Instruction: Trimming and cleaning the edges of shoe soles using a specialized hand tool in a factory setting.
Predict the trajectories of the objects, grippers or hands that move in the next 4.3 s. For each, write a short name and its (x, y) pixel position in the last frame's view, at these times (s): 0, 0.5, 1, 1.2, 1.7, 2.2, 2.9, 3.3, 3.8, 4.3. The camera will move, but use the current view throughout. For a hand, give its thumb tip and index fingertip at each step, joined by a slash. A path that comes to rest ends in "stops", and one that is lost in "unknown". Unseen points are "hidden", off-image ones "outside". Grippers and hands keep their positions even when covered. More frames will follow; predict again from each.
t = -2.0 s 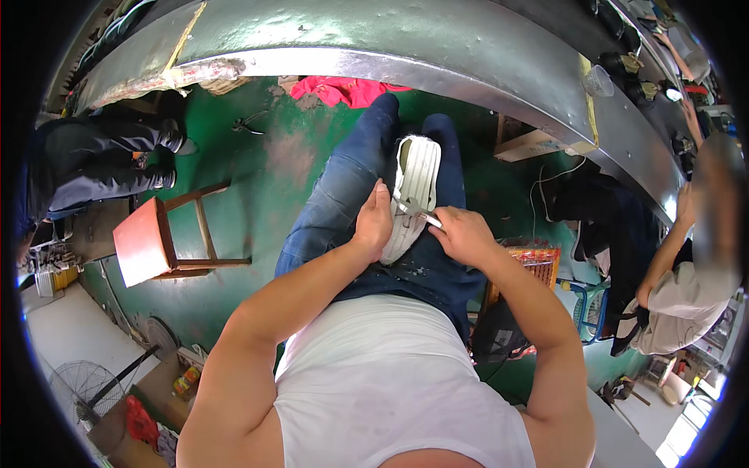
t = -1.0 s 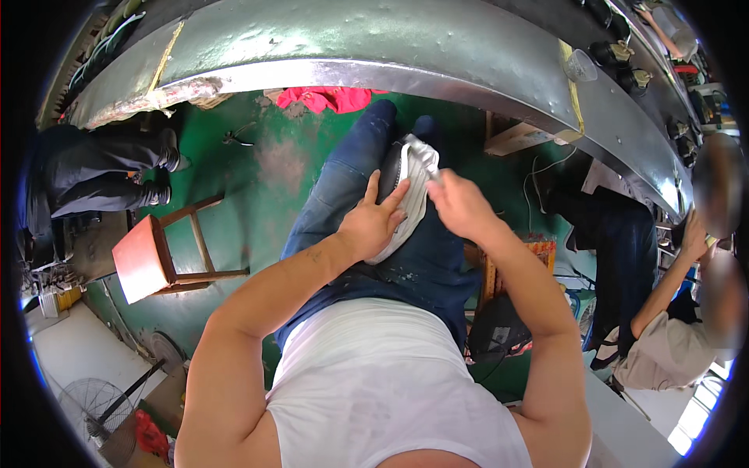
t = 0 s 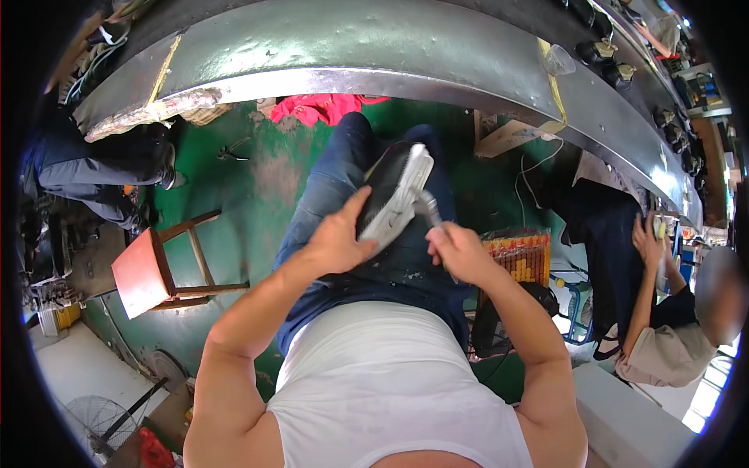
black shoe on a last with white insole: (396, 197) (389, 216) (394, 209) (400, 211) (385, 207) (395, 211) (401, 213) (395, 211) stops
metal lasting pliers with yellowish handles: (437, 225) (454, 220) (421, 234) (423, 217) (433, 220) (416, 233) (428, 217) (415, 226) (434, 229) (423, 199)
left hand: (370, 243)/(364, 186) (406, 197)/(396, 177) (367, 216)/(371, 211) (375, 220)/(378, 212) (384, 213)/(373, 182) (390, 238)/(380, 189) (379, 187)/(394, 181) (388, 191)/(389, 181) (397, 188)/(395, 183) (401, 193)/(395, 190)
right hand: (430, 234)/(435, 247) (447, 241)/(444, 238) (430, 256)/(430, 243) (424, 242)/(424, 240) (432, 240)/(424, 237) (418, 252)/(417, 243) (436, 236)/(444, 230) (410, 244)/(417, 245) (435, 243)/(427, 252) (422, 214)/(436, 221)

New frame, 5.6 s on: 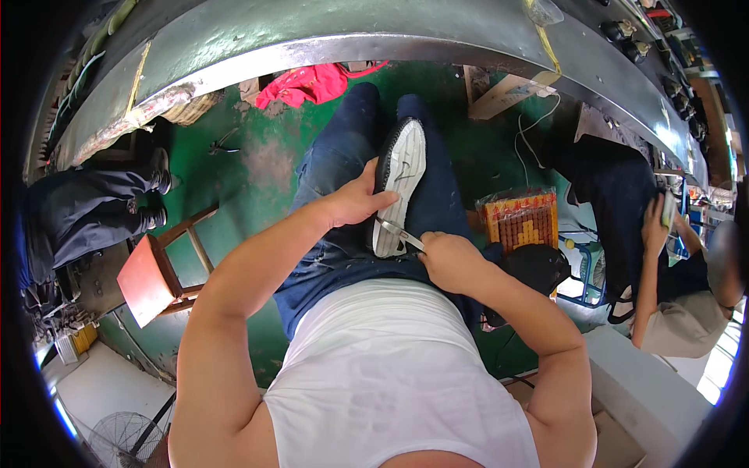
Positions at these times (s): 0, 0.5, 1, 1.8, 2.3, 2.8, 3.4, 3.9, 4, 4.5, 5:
black shoe on a last with white insole: (398, 187) (402, 185) (402, 183) (396, 183) (392, 183) (393, 182) (397, 180) (380, 155) (386, 117) (381, 57) (398, 47)
metal lasting pliers with yellowish handles: (412, 240) (418, 235) (420, 232) (418, 243) (420, 235) (421, 236) (438, 231) (449, 222) (447, 219) (427, 231) (427, 231)
right hand: (423, 260)/(428, 251) (427, 267)/(430, 262) (433, 250)/(431, 246) (434, 261)/(432, 251) (433, 253)/(430, 234) (436, 254)/(430, 240) (439, 252)/(450, 243) (443, 224)/(447, 237) (440, 229)/(449, 237) (440, 222)/(447, 191) (397, 111)/(446, 16)

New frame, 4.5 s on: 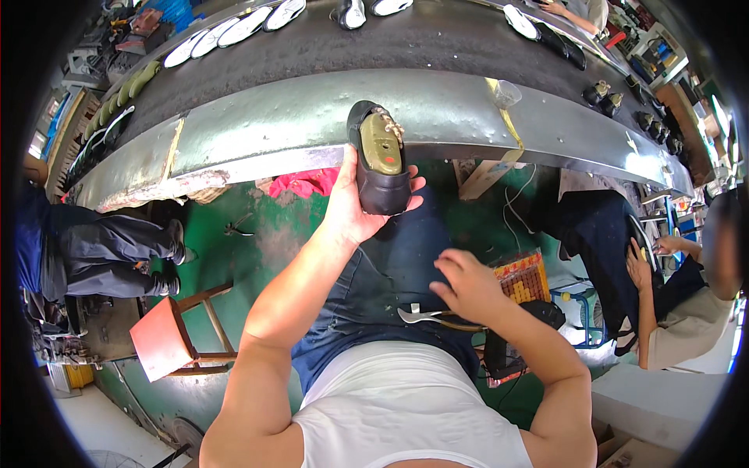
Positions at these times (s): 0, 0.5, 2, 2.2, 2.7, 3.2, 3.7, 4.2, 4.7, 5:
black shoe on a last with white insole: (379, 158) (394, 148) (387, 142) (395, 128) (413, 128) (446, 47) (477, 44) stops
black shoe on a last with white insole: (391, 6) (391, 6) (391, 6) (391, 6) (391, 6) (391, 6) (391, 6) (411, 15) (345, 196) (390, 276)
left hand: (345, 145)/(400, 151) (351, 135)/(384, 131) (403, 226)/(355, 164) (406, 211)/(363, 146) (409, 203)/(388, 136) (446, 53)/(438, 47) (416, 14)/(394, 5) (415, 14)/(408, 22) (350, 216)/(344, 188) (390, 295)/(369, 260)
right hand: (435, 289)/(439, 264) (393, 204)/(422, 127) (394, 202)/(394, 178) (404, 178)/(411, 160) (426, 233)/(444, 227) (523, 136)/(542, 120) (527, 143)/(543, 129) (525, 146)/(537, 130) (518, 150)/(526, 143) (439, 332)/(440, 306)

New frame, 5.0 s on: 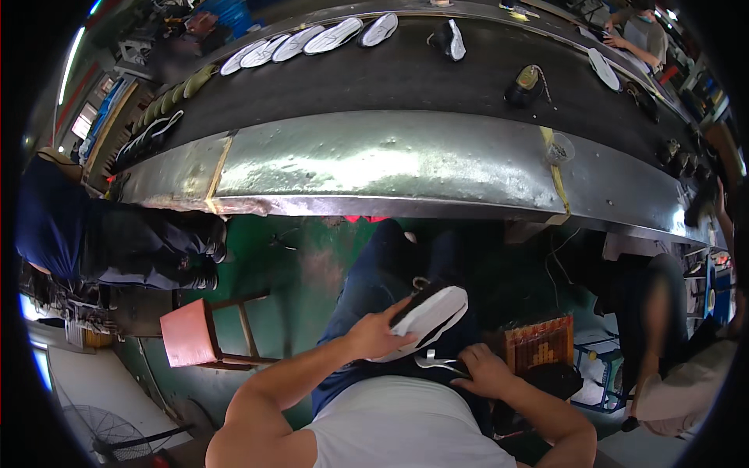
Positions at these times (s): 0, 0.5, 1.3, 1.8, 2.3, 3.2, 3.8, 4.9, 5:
black shoe on a last with white insole: (419, 321) (423, 304) (410, 313) (413, 310) (415, 310) (417, 311) (431, 311) stops
metal lasting pliers with yellowish handles: (451, 365) (475, 364) (446, 309) (446, 306) (449, 301) (443, 297) hidden (454, 317) (449, 304)
left hand: (413, 342)/(400, 303) (436, 284)/(432, 239) (409, 291)/(408, 256) (410, 282)/(410, 253) (411, 274)/(411, 255) (417, 282)/(416, 256) (405, 327)/(414, 285) (399, 298)/(403, 290) (405, 302)/(407, 287)
right hand: (455, 382)/(461, 357) (478, 379)/(480, 367) (434, 330)/(433, 329) (434, 316)/(431, 317) (438, 311)/(442, 317) (434, 304)/(445, 307) (447, 326)/(463, 310) (457, 334)/(460, 318) (459, 321)/(461, 306)

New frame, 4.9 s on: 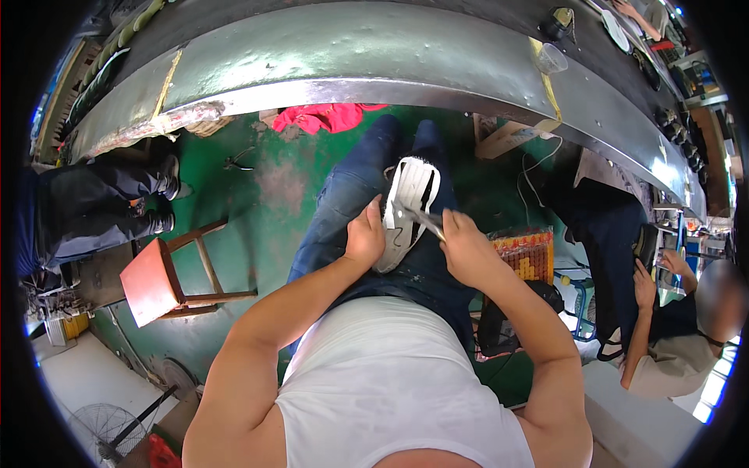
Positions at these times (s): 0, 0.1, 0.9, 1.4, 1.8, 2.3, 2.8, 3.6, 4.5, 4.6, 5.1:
black shoe on a last with white insole: (406, 213) (408, 214) (402, 217) (392, 184) (392, 198) (401, 222) (399, 221) (404, 226) (399, 225) (397, 225) (409, 228)
metal lasting pliers with yellowish handles: (433, 226) (428, 211) (423, 212) (463, 226) (464, 229) (432, 239) (425, 231) (429, 204) (420, 246) (421, 245) (435, 273)
left hand: (373, 203)/(376, 196) (381, 207)/(381, 191) (381, 228)/(366, 204) (365, 211)/(348, 159) (423, 141)/(406, 131) (386, 213)/(385, 208) (388, 198)/(387, 193) (415, 203)/(398, 193) (410, 204)/(393, 197) (408, 203)/(397, 199) (408, 234)/(393, 197)
right hand: (441, 242)/(443, 225) (443, 228)/(445, 210) (426, 225)/(433, 227) (460, 235)/(452, 241) (456, 249)/(453, 239) (438, 253)/(440, 244) (425, 247)/(433, 247) (434, 212)/(444, 221) (444, 262)/(446, 248) (429, 258)/(439, 248) (441, 285)/(449, 281)

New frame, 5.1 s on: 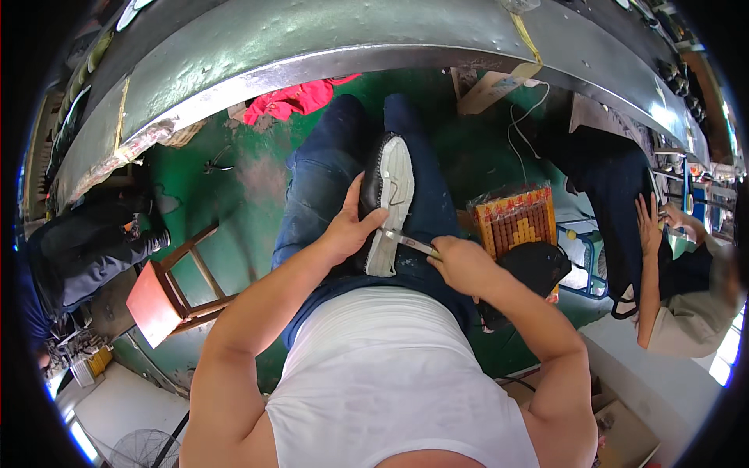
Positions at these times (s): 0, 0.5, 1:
metal lasting pliers with yellowish handles: (423, 248) (431, 253) (410, 174)
left hand: (385, 212)/(366, 173) (376, 249)/(350, 202) (380, 238)/(345, 189)
right hand: (431, 261)/(440, 255) (440, 266)/(450, 268) (411, 187)/(424, 200)

